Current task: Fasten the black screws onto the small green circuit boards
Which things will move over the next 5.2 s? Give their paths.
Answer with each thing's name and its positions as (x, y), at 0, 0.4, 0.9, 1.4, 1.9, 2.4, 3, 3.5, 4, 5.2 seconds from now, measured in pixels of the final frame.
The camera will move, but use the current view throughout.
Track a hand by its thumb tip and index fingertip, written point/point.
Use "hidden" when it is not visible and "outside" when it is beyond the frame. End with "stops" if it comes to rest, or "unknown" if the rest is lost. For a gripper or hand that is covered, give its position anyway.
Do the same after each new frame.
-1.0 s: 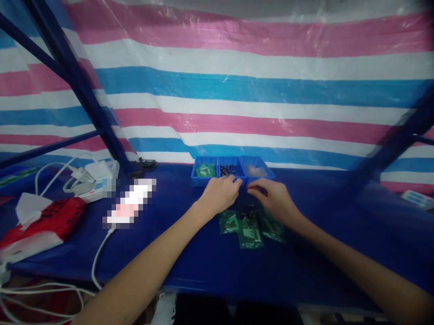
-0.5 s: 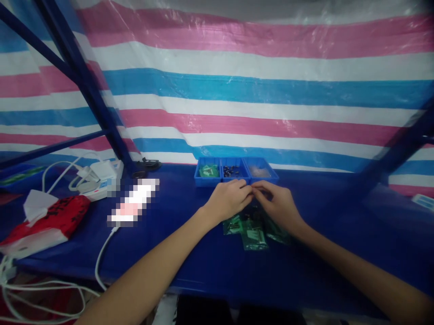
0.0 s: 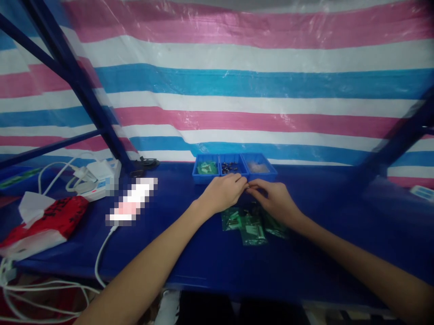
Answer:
left hand: (247, 187)/(241, 187) (248, 187)/(247, 185) (248, 185)/(243, 186) (248, 186)/(250, 182) (249, 185)/(248, 185) (231, 176)/(232, 175) (243, 192)/(242, 191) (243, 191)/(242, 191) (246, 189)/(243, 191) (251, 188)/(247, 191)
right hand: (249, 189)/(246, 190) (252, 184)/(252, 193) (253, 186)/(248, 184) (253, 182)/(253, 192) (251, 182)/(248, 191) (243, 164)/(239, 160) (254, 198)/(252, 203) (253, 194)/(251, 198) (252, 190)/(249, 192) (251, 192)/(250, 194)

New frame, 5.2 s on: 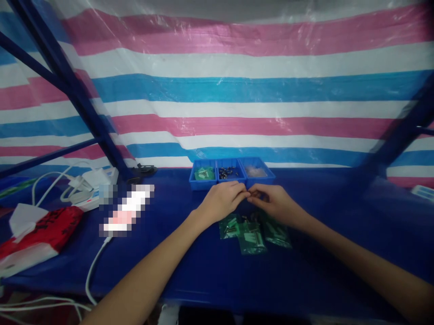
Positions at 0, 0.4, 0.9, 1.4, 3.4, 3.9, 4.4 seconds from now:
right hand: (249, 198)/(248, 200) (249, 199)/(252, 204) (251, 194)/(258, 205) (251, 191)/(252, 198) (256, 210)/(252, 211) (256, 212)/(253, 215) (255, 214)/(253, 218)

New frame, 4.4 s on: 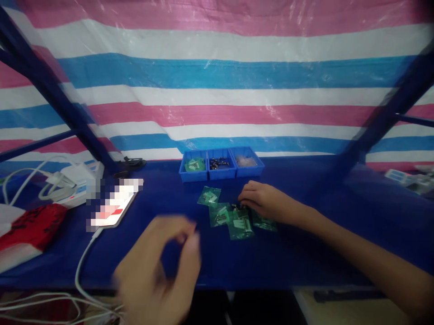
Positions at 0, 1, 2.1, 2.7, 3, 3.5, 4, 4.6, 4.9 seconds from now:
small green bag with circuit board: (210, 196) (210, 196) (210, 196) (210, 196) (210, 196) (212, 195) (217, 188) (231, 182) (234, 185)
left hand: (193, 234)/(190, 224) (237, 191)/(231, 187) (235, 184)/(233, 183) (235, 179)/(232, 183) (218, 171)/(219, 169) (215, 202)/(215, 191) (219, 181)/(221, 179) (228, 172)/(227, 175) (231, 178)/(233, 182)
right hand: (243, 202)/(241, 206) (238, 182)/(237, 187) (237, 182)/(239, 186) (239, 181)/(235, 181) (230, 163)/(225, 162) (234, 197)/(229, 200) (235, 197)/(228, 194) (239, 190)/(233, 174) (242, 187)/(234, 181)

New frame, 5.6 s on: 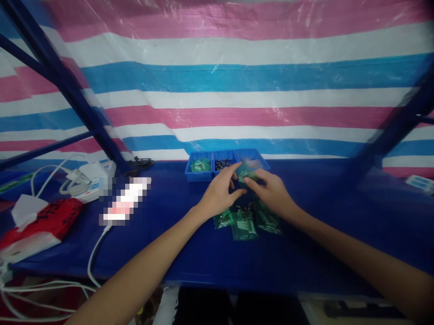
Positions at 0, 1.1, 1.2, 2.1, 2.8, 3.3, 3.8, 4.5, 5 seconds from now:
small green bag with circuit board: (244, 173) (242, 177) (242, 176) (204, 165) (199, 165) stops
left hand: (245, 191)/(243, 164) (230, 182)/(243, 172) (232, 179)/(243, 172) (204, 167)/(207, 164) (232, 188)/(237, 187) (230, 188)/(235, 186) (237, 192)/(235, 190) (239, 187)/(238, 187) (239, 189)/(238, 189)
right hand: (246, 179)/(246, 182) (250, 176)/(248, 172) (250, 176)/(247, 170) (245, 188)/(239, 187) (237, 206)/(236, 209) (238, 201)/(233, 208) (246, 187)/(240, 188) (243, 188)/(241, 183) (242, 186)/(241, 182)

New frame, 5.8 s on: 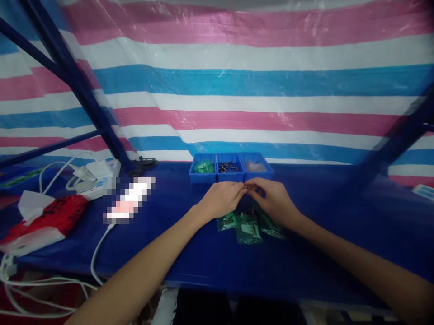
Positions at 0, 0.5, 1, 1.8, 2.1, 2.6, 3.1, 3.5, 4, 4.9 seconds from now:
small green bag with circuit board: hidden hidden hidden (270, 206) (270, 206) (268, 204) (266, 202) (260, 189) (254, 189) (249, 184)
left hand: (246, 191)/(241, 195) (243, 188)/(246, 183) (245, 187)/(247, 183) (225, 178)/(227, 172) (227, 179)/(229, 173) (235, 188)/(239, 184) (237, 189)/(240, 186) (239, 191)/(245, 184) (245, 191)/(247, 186) (247, 193)/(247, 176)
right hand: (249, 189)/(243, 187) (247, 187)/(247, 193) (249, 184)/(246, 189) (235, 167)/(234, 166) (244, 174)/(240, 168) (262, 203)/(262, 201) (260, 198)/(260, 196) (260, 181)/(259, 183) (254, 180)/(249, 180) (253, 180)/(251, 180)

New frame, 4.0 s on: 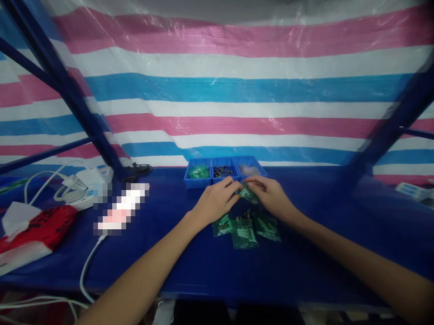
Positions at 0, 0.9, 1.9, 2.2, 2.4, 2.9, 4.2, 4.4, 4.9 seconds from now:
small green bag with circuit board: (248, 193) (243, 188) (238, 188) (238, 188) (238, 186) (242, 184) (202, 167) (200, 172) (200, 170)
left hand: (240, 195)/(241, 190) (241, 197)/(241, 180) (232, 194)/(233, 187) (231, 192)/(233, 186) (231, 192)/(234, 185) (236, 188)/(239, 180) (194, 174)/(201, 159) (194, 175)/(198, 173) (208, 197)/(214, 181)
right hand: (248, 184)/(243, 184) (246, 184)/(245, 184) (242, 193)/(241, 186) (240, 197)/(240, 186) (243, 195)/(241, 186) (251, 187)/(243, 183) (204, 169)/(202, 159) (202, 172)/(202, 175) (236, 185)/(233, 189)

